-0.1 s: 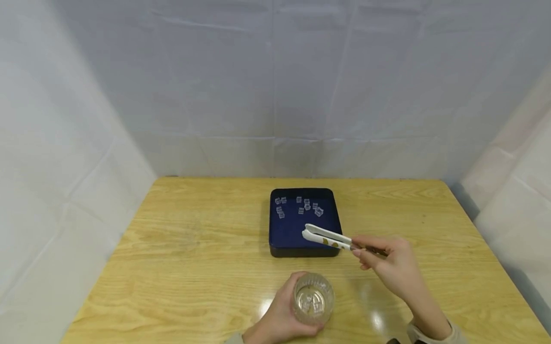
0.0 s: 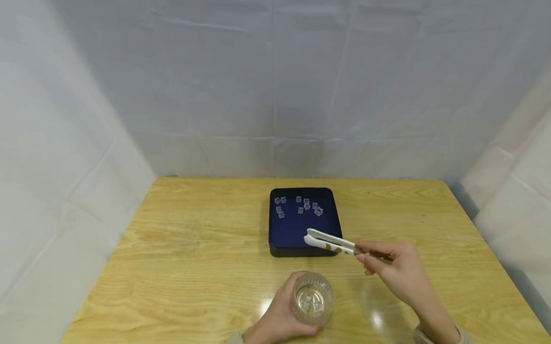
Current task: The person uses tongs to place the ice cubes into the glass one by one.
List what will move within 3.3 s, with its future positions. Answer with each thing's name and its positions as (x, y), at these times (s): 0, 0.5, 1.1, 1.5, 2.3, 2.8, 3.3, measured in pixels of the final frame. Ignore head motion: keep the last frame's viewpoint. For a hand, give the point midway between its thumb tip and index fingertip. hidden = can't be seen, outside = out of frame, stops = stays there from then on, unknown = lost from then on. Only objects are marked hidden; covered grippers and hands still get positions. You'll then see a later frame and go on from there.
white tongs with brown spots: (339, 246) (346, 277) (345, 292) (345, 293) (343, 286) (345, 262) (341, 233)
clear ice cube: (309, 235) (311, 269) (309, 285) hidden hidden hidden hidden
right hand: (345, 247) (353, 276) (352, 290) (351, 291) (350, 283) (349, 263) (347, 238)

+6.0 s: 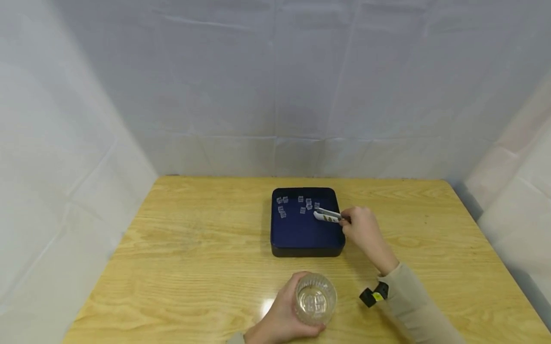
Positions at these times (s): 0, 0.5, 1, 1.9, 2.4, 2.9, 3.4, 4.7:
white tongs with brown spots: (332, 217) (334, 219) (341, 222) (349, 248) (353, 276) (349, 293) (349, 296) (349, 268)
clear ice cube: (319, 212) (317, 213) (320, 213) (319, 235) (318, 266) (315, 283) hidden hidden
right hand: (331, 217) (334, 219) (342, 223) (355, 251) (358, 277) (356, 291) (355, 293) (354, 268)

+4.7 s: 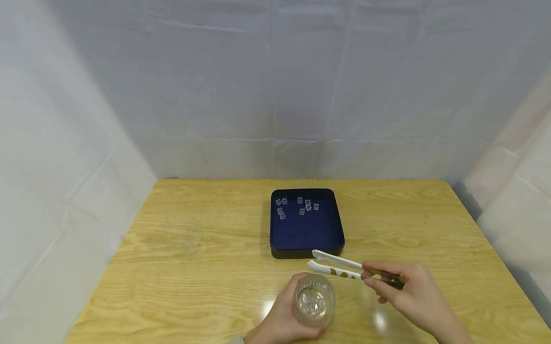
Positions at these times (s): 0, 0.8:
white tongs with brown spots: (348, 269) (335, 228)
right hand: (352, 269) (339, 231)

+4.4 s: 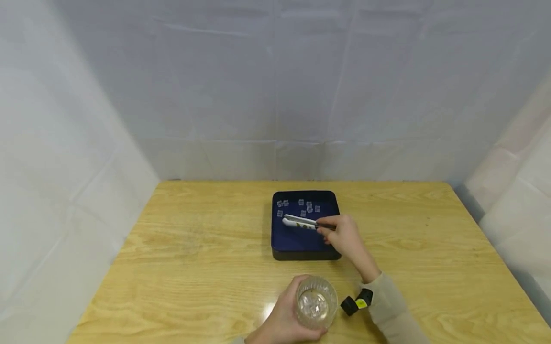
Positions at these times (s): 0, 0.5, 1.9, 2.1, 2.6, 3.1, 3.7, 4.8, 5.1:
white tongs with brown spots: (305, 224) (312, 222) (346, 252) (349, 265) (349, 289) (348, 297) (349, 298) (350, 263) (353, 239)
clear ice cube: (287, 219) (290, 217) (312, 243) (312, 256) (312, 281) (312, 289) hidden hidden hidden
right hand: (309, 224) (317, 223) (354, 255) (355, 267) (356, 287) (356, 294) (358, 295) (354, 264) (356, 243)

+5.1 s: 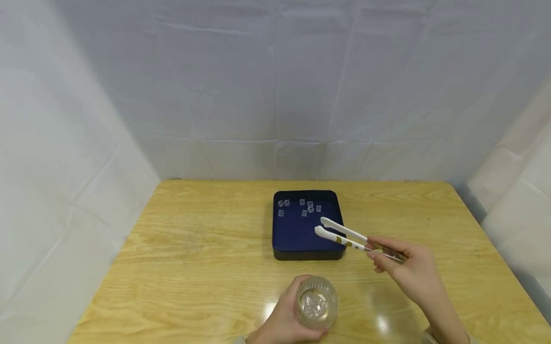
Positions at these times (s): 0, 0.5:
white tongs with brown spots: (354, 239) (345, 214)
right hand: (358, 244) (347, 219)

